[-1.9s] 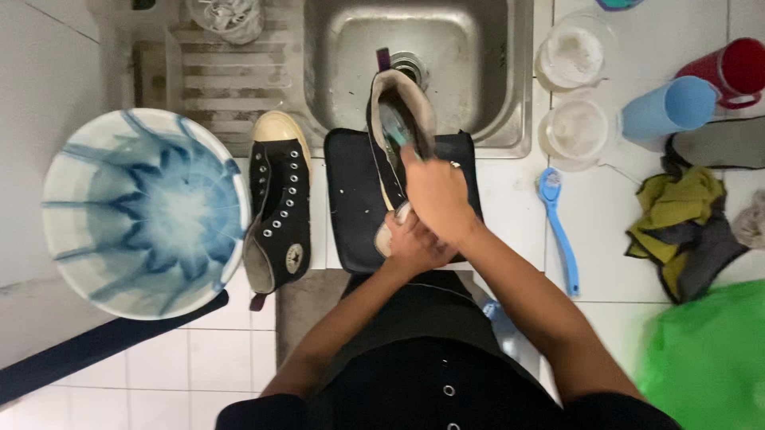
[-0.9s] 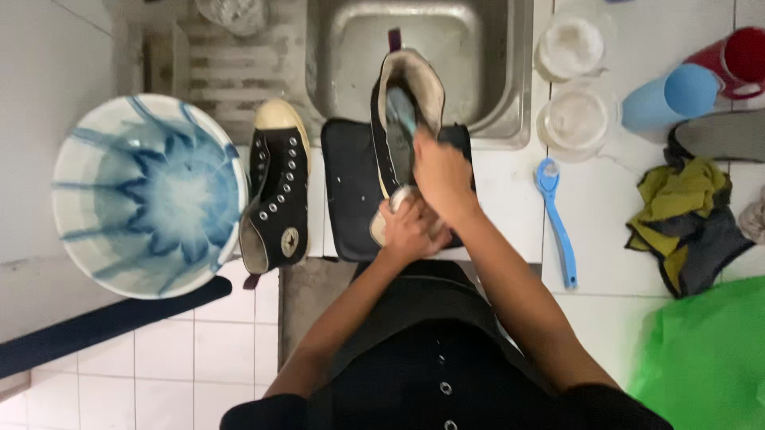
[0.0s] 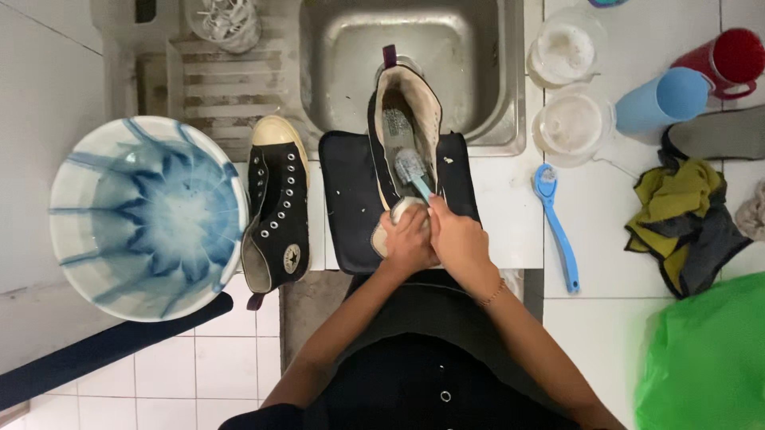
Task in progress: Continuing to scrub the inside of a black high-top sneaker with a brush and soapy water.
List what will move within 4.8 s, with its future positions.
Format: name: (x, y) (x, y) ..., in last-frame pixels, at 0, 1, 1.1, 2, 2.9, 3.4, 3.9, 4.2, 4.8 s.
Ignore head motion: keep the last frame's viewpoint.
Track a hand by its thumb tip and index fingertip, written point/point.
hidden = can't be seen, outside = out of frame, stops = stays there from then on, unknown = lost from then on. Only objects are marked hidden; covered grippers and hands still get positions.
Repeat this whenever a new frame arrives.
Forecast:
black high-top sneaker: (405, 149) (404, 143) (406, 150) (407, 144) (405, 153) (397, 149) (398, 145) (404, 153) (399, 167)
teal scrubbing brush: (420, 184) (420, 189) (426, 199) (410, 149) (421, 187) (395, 117) (402, 167) (432, 201) (413, 191)
left hand: (445, 245)/(437, 232) (450, 244)/(436, 232) (448, 245)/(436, 233) (451, 242)/(438, 235) (441, 245)/(438, 235) (452, 238)/(444, 230) (446, 241)/(435, 230) (407, 186)/(356, 163) (368, 172)/(356, 169)
right hand: (432, 212)/(429, 204) (442, 222)/(428, 204) (454, 241)/(439, 221) (427, 188)/(422, 171) (435, 217)/(427, 201) (410, 149)/(402, 133) (418, 200)/(410, 195) (460, 232)/(452, 212) (434, 246)/(426, 213)

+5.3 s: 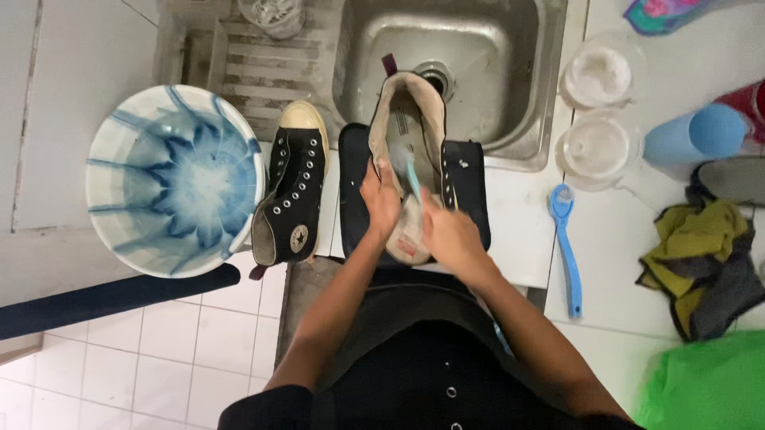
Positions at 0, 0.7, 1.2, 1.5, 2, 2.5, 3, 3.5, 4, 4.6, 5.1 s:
teal scrubbing brush: (412, 177) (422, 177) (404, 122) (406, 118) (417, 131) (434, 182) (424, 198) (424, 200) (619, 166) (630, 164) (407, 164)
left hand: (378, 163)/(370, 157) (395, 175)/(368, 145) (397, 187)/(379, 149) (397, 189)/(379, 149) (396, 189)/(379, 148) (399, 189)/(381, 146) (394, 169)/(376, 153) (388, 170)/(379, 159) (381, 142)/(374, 136) (368, 145)/(379, 136) (367, 148)/(387, 138)
right hand: (428, 221)/(421, 196) (438, 225)/(438, 199) (418, 174)/(414, 154) (421, 181)/(415, 154) (424, 189)/(421, 175) (443, 230)/(442, 198) (442, 246)/(432, 210) (447, 246)/(437, 216) (596, 222)/(602, 199) (621, 215)/(631, 186) (412, 221)/(413, 187)

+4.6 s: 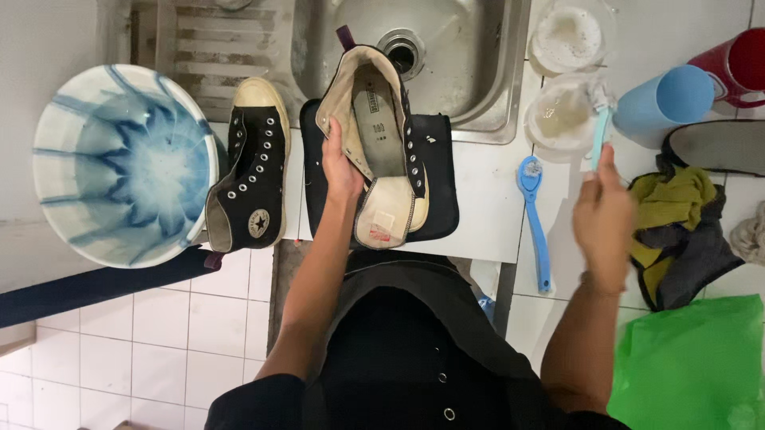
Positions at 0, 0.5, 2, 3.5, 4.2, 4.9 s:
teal scrubbing brush: (599, 131) (372, 140) (363, 172) (361, 154) (365, 145) (368, 150)
left hand: (330, 121)/(344, 112) (329, 124)/(352, 114) (320, 131)/(347, 116) (307, 98)/(341, 85) (310, 103)/(342, 85) (296, 98)/(332, 71)
right hand: (589, 186)/(600, 155) (380, 200)/(380, 164) (378, 225)/(371, 185) (384, 186)/(372, 148) (391, 188)/(372, 146) (387, 192)/(380, 157)

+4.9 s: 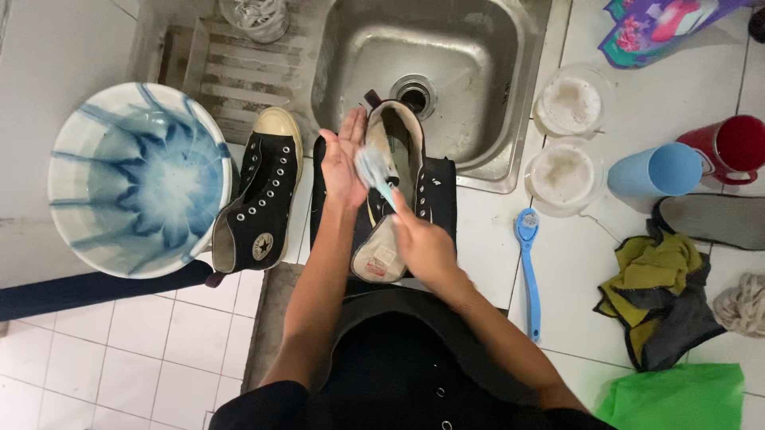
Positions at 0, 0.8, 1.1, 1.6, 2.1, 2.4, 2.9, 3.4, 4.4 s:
teal scrubbing brush: (382, 188) (568, 194) (601, 197) (446, 188) (376, 184) (376, 182) (371, 156) (395, 158) (384, 195)
left hand: (321, 133)/(357, 111) (339, 147)/(363, 129) (336, 142)/(364, 126) (336, 131)/(359, 112) (332, 131)/(363, 117) (330, 129)/(360, 116) (336, 132)/(366, 122) (384, 149)/(362, 129) (345, 139)/(358, 131)
right hand: (396, 229)/(393, 195) (583, 221)/(574, 204) (600, 237)/(613, 210) (465, 237)/(458, 231) (390, 216)/(387, 183) (390, 217)/(388, 182) (392, 208)/(382, 166) (399, 200)/(399, 169) (400, 240)/(397, 207)

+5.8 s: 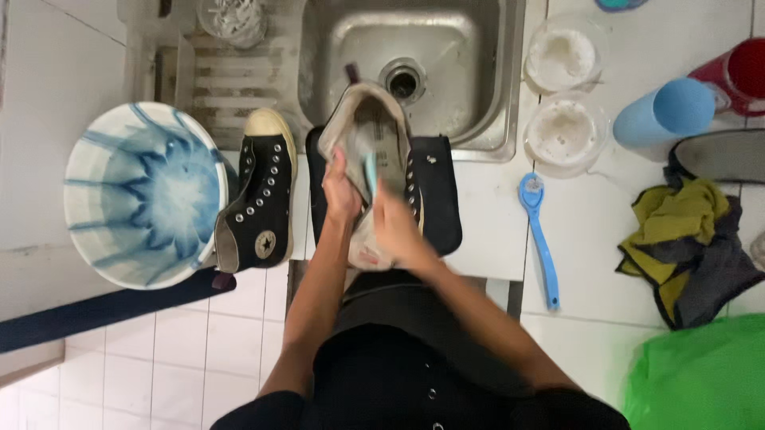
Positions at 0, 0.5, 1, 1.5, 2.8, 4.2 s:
teal scrubbing brush: (371, 171) (371, 188) (372, 159) (360, 184) (355, 152) (623, 162)
left hand: (331, 137)/(340, 139) (331, 139)/(339, 132) (331, 138)/(346, 134) (328, 137)/(343, 139) (308, 118)/(326, 93) (370, 102)/(352, 102)
right hand: (377, 208)/(376, 185) (382, 216)/(378, 192) (383, 199)/(376, 178) (371, 212)/(369, 182) (373, 209)/(369, 166) (616, 214)/(612, 200)

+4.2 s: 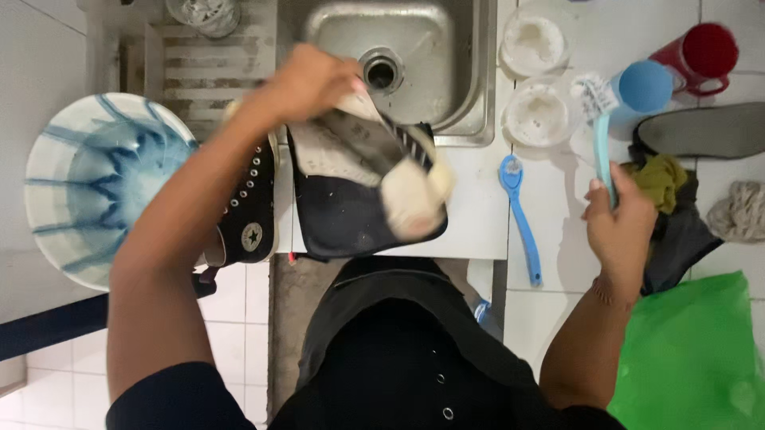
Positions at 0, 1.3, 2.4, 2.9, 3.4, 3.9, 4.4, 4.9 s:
black high-top sneaker: (365, 146) (348, 168) (360, 172) (357, 167) (348, 162) (346, 163) (356, 162) (359, 155)
teal scrubbing brush: (601, 141) (384, 147) (365, 144) (375, 117) (354, 146) (364, 131) (385, 144) (342, 174)
left hand: (361, 92)/(342, 93) (303, 156)/(323, 128) (309, 161)/(329, 161) (307, 168)/(328, 168) (317, 154)/(341, 151) (306, 169)/(344, 130) (307, 247)/(281, 173) (360, 230)/(313, 177)
right hand: (598, 189)/(593, 178) (423, 151)/(426, 149) (405, 144)/(403, 145) (403, 139)/(396, 133) (392, 143)/(383, 144) (399, 129)/(402, 129) (426, 179)/(419, 159) (347, 212)/(357, 217)

